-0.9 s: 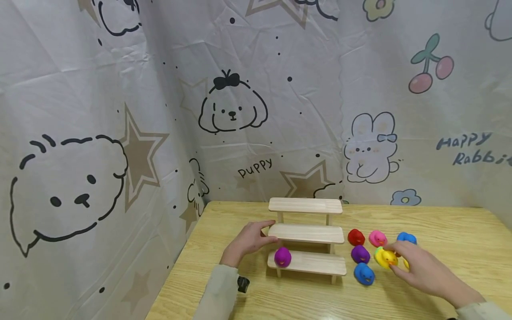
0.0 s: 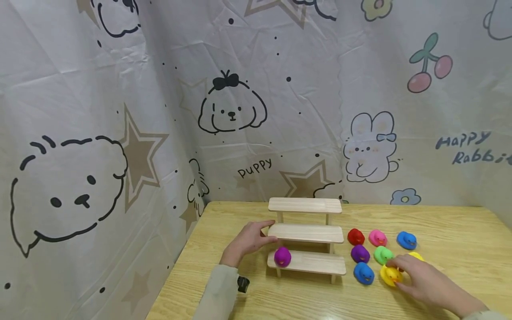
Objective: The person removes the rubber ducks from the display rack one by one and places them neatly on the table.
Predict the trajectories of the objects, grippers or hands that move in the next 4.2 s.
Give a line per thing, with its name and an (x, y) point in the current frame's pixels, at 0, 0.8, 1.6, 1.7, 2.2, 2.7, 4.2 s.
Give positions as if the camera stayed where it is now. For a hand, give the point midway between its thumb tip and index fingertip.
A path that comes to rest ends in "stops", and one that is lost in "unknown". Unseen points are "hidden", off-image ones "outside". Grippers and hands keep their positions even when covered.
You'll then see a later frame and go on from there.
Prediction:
right hand: (384, 273) (385, 278) (384, 276) (384, 276) (379, 271) (369, 269) (333, 265)

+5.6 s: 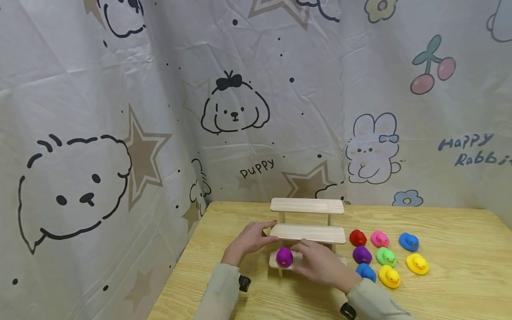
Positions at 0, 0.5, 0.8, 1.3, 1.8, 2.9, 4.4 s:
magenta rubber duck: (285, 257) (285, 257) (285, 257) (284, 257) (289, 257) (332, 255) (410, 258)
right hand: (289, 258) (284, 257) (282, 258) (282, 257) (287, 258) (329, 255) (405, 259)

